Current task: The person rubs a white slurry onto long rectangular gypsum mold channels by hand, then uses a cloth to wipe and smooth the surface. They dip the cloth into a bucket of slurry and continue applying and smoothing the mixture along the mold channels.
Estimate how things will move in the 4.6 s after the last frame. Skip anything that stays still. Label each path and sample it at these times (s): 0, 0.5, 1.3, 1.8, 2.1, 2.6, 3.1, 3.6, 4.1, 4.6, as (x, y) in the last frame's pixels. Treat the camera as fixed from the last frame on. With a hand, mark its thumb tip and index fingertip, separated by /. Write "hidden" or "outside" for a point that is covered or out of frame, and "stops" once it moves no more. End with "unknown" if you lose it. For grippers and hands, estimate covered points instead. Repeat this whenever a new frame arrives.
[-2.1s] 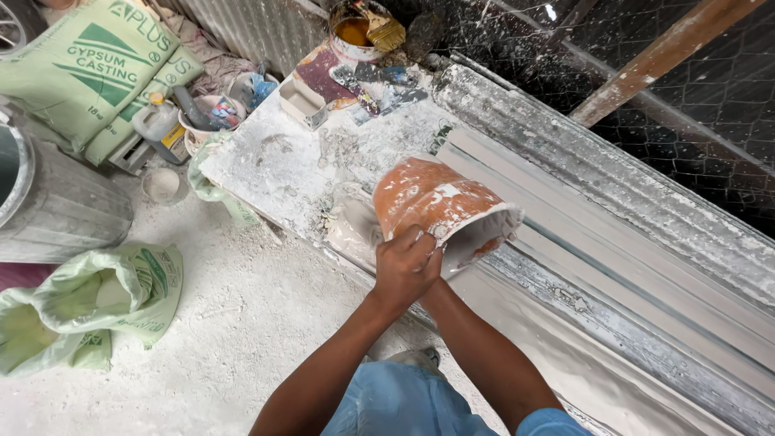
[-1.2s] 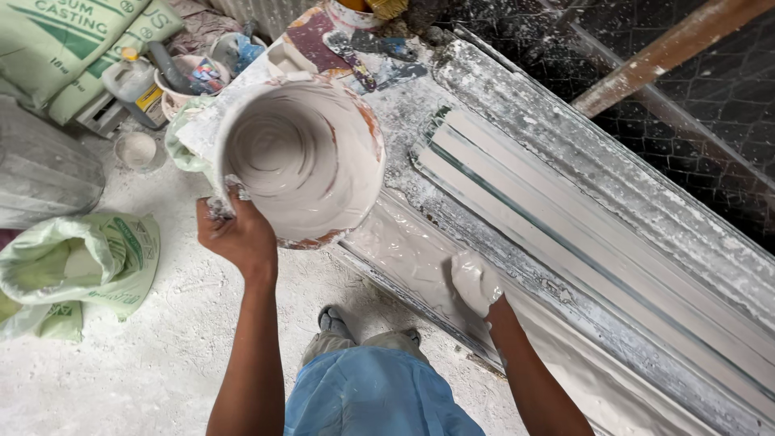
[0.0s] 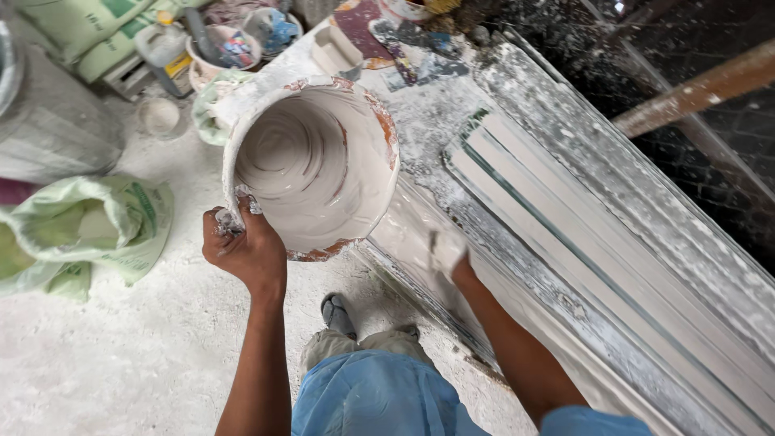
orange plaster-coated bucket: (311, 168) (478, 200) (627, 339) (721, 379) (707, 372) (665, 349) (625, 344) (686, 392) (685, 384) (699, 382)
left hand: (242, 195)/(249, 214) (421, 185)/(414, 203) (590, 306)/(579, 317) (711, 376)/(711, 374) (693, 352)/(694, 349) (626, 327)/(625, 329) (582, 340)/(576, 353) (638, 376)/(618, 391) (644, 366)/(633, 374) (648, 364)/(631, 377)
right hand: (444, 227)/(431, 238) (537, 304)/(540, 301) (542, 345)/(535, 328) (597, 325)/(594, 315) (594, 315)/(582, 313) (667, 387)/(667, 399) (624, 337)/(619, 354) (535, 327)/(528, 314) (589, 330)/(586, 306) (563, 315)/(558, 304)

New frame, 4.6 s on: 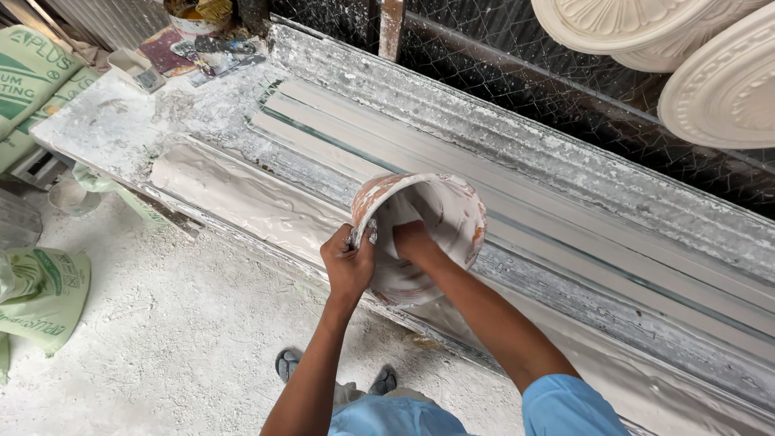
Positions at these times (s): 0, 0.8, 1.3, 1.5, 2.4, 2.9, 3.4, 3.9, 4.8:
orange plaster-coated bucket: (419, 235) (433, 241) (475, 234) (480, 248) (257, 214) (148, 224) (58, 163) (146, 137) (214, 110)
left hand: (368, 229)/(360, 245) (394, 231)/(383, 240) (469, 296)/(463, 290) (468, 305)/(462, 304) (210, 251)/(218, 267) (90, 275)/(101, 291) outside/(10, 224) (93, 160)/(98, 168) (194, 135)/(178, 139)
right hand: (398, 252)/(399, 247) (417, 251)/(411, 238) (422, 271)/(421, 262) (440, 267)/(437, 260) (448, 262)/(444, 268) (318, 207)/(321, 223) (251, 205)/(257, 201) (260, 195)/(259, 178) (310, 167)/(318, 161)

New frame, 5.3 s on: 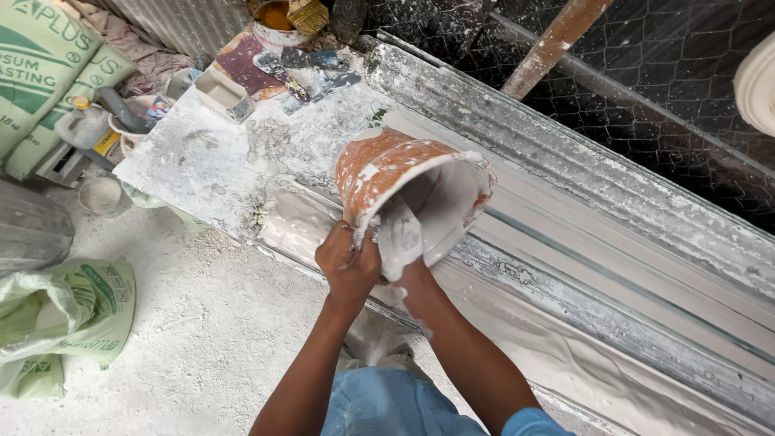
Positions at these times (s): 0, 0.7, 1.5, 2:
orange plaster-coated bucket: (412, 196) (237, 208) (129, 142) (135, 116)
left hand: (366, 229)/(360, 240) (184, 257)/(184, 260) (111, 191)/(107, 194) (155, 180)/(157, 177)
right hand: (402, 210)/(387, 215) (446, 252)/(448, 267) (415, 288)/(404, 278) (387, 282)/(390, 277)

